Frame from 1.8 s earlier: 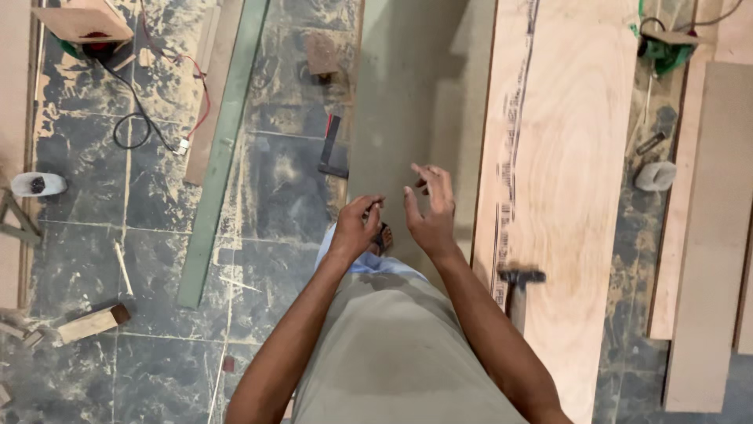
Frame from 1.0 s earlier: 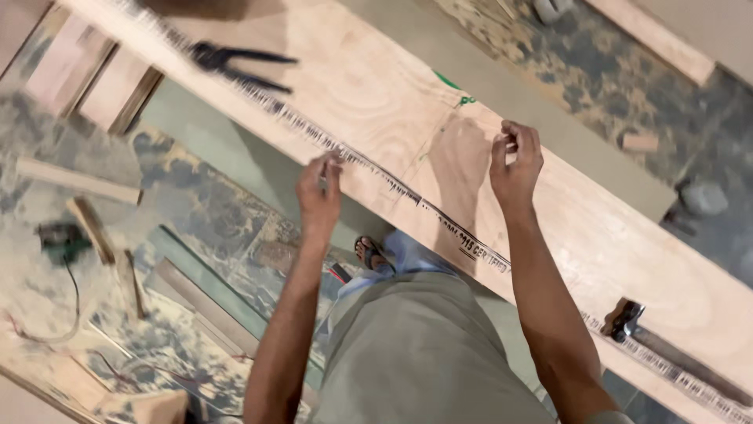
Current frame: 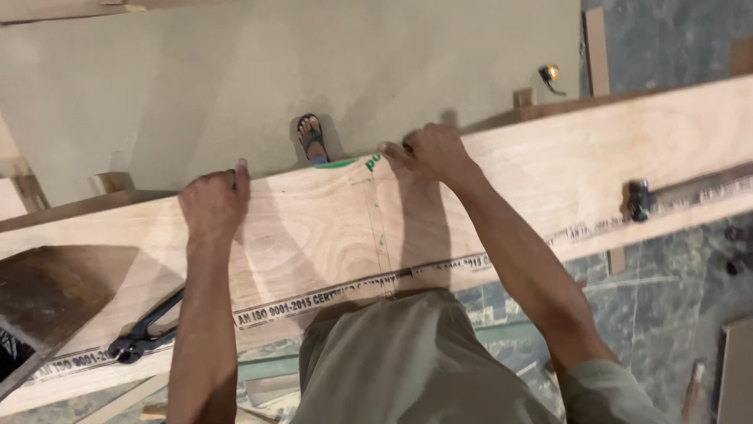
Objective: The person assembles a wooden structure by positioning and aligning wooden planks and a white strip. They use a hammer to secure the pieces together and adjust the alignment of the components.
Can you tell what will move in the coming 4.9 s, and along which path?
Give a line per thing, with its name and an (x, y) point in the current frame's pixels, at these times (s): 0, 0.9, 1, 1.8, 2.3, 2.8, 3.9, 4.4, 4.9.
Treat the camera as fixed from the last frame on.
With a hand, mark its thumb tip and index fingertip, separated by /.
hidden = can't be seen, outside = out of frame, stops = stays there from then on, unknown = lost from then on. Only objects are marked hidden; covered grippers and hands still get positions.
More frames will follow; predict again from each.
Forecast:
long plywood shelf frame: (376, 230) (371, 217) (375, 219) (365, 182) (350, 192) (400, 193) stops
left hand: (245, 165)/(234, 187) (243, 166)/(232, 181) (242, 165)/(230, 175) (222, 139)/(205, 151) (211, 142)/(194, 161) (255, 153)/(258, 143) (545, 269)/(564, 258) (517, 256)/(558, 252) (496, 261)/(519, 259)
right hand: (382, 151)/(419, 162) (391, 158)/(418, 160) (392, 156)/(419, 164) (384, 140)/(411, 134) (375, 147)/(402, 134) (504, 237)/(517, 235) (475, 261)/(468, 255) (470, 282)/(466, 274) (467, 276)/(461, 267)

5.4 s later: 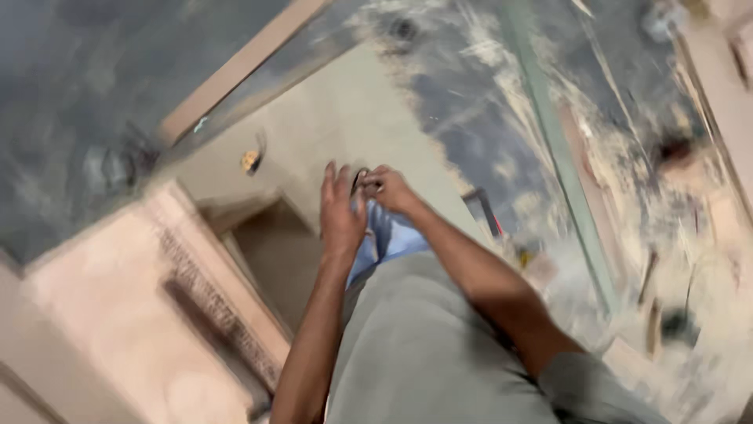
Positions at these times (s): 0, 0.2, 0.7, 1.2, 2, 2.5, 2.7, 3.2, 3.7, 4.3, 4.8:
plywood panel with edge strips: hidden outside outside outside outside outside outside (681, 396) (721, 419) outside outside
left hand: (362, 190)/(346, 165) (398, 184)/(397, 157) (465, 229)/(472, 221) (507, 292)/(489, 303) (537, 321)/(537, 303) (549, 282)/(543, 275) (582, 299)/(583, 293) (627, 370)/(636, 371) (617, 353)/(617, 357) (625, 331)/(622, 329) (696, 406)/outside
right hand: (367, 190)/(362, 181) (406, 187)/(403, 182) (494, 255)/(489, 256) (507, 302)/(521, 311) (531, 352)/(518, 346) (520, 371)/(507, 373) (562, 360)/(555, 359) (589, 368)/(606, 391) (607, 384)/(616, 399) (616, 414)/(596, 406) outside

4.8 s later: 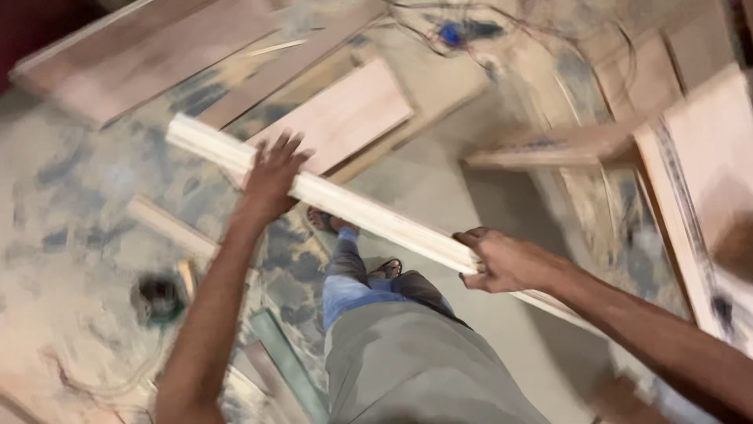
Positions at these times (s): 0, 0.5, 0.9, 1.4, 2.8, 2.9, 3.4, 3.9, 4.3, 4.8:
plywood panel with edge strips: (376, 221) (470, 250) (533, 288) outside outside outside outside outside outside outside
left hand: (303, 193)/(308, 159) (396, 222)/(395, 184) (474, 285)/(472, 281) outside outside outside outside (409, 353)/(415, 346) outside/(462, 417) (448, 374)/(460, 351)
right hand: (467, 276)/(455, 234) (503, 288)/(506, 262) (441, 313)/(481, 294) (398, 407)/(427, 407) outside outside outside outside outside outside

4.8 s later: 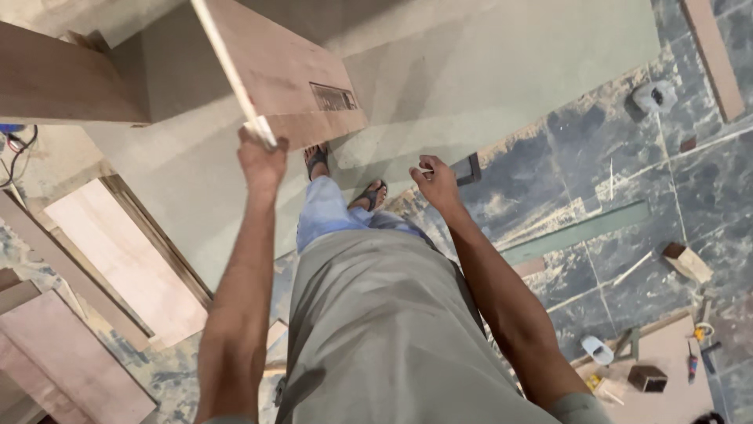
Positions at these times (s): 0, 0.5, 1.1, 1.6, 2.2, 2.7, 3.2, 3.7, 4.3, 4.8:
plywood panel with edge strips: (277, 77) (315, 54) (331, 56) (332, 91) (357, 141) (449, 166) (432, 99) (431, 51) (409, 101) (440, 232)
small brown board lid: (437, 228) (437, 228) (437, 228) (437, 228) (437, 228) (437, 228) (437, 228) (392, 217) (457, 297) outside
left hand: (284, 138)/(254, 127) (363, 129)/(327, 103) (357, 124)/(350, 110) (377, 185)/(331, 136) (324, 204)/(313, 174) (393, 199)/(392, 168) (382, 134)/(361, 113) (384, 138)/(368, 119) (407, 178)/(392, 155) (404, 270)/(401, 241)
right hand: (413, 170)/(423, 158) (394, 170)/(401, 150) (361, 104)/(366, 85) (348, 109)/(352, 85) (329, 132)/(388, 99) (461, 190)/(476, 181) (451, 215)/(451, 221) (434, 221)/(443, 224) (497, 291)/(490, 289) outside

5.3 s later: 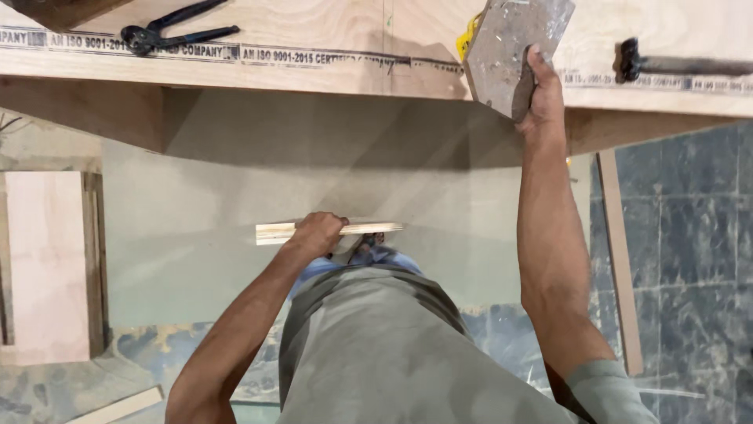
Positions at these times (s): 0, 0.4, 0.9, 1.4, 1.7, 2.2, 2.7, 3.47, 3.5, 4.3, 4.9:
plywood panel with edge strips: (335, 231) (358, 195) (384, 180) (388, 169) (388, 166) (383, 162) (394, 166) (391, 168) (392, 169) (396, 159) (387, 163)
small brown board lid: (515, 49) (489, 33) (552, 21) (546, 11) outside outside outside hidden hidden hidden hidden
yellow glue tub: (468, 41) (444, 35) (472, 27) (472, 27) (472, 27) (472, 27) (472, 27) hidden hidden hidden hidden
left hand: (334, 239)/(344, 232) (357, 202)/(364, 195) (388, 198)/(388, 189) (374, 192)/(371, 175) (369, 194)/(361, 170) (372, 194)/(366, 175) (375, 200)/(372, 172) (352, 192)/(335, 158) (352, 190)/(334, 157) (344, 181)/(336, 160) (339, 184)/(332, 164)
right hand: (536, 53)/(520, 44) (505, 37)/(492, 33) (578, 33)/(565, 42) (551, 23)/outside (496, 68)/(476, 27) (498, 68)/(499, 64) (507, 33)/(508, 3) (474, 141)/(465, 118) (470, 152)/(459, 127) (418, 186)/(448, 153) (402, 199)/(404, 167)

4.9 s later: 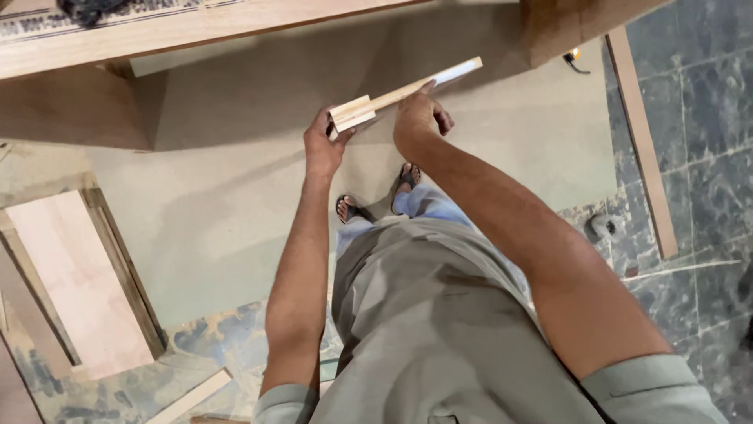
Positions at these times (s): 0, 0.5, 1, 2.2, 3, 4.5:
plywood panel with edge strips: (404, 94) (389, 102) (393, 92) (396, 95) (401, 95) (422, 75)
left hand: (354, 129)/(342, 108) (342, 129)/(327, 108) (341, 129)/(326, 106) (343, 129)/(328, 108) (350, 128)/(332, 106) (355, 120)/(340, 92)
right hand: (428, 132)/(423, 95) (441, 116)/(445, 67) (442, 119)/(452, 66) (478, 100)/(488, 46) (433, 120)/(448, 66) (405, 122)/(417, 66)

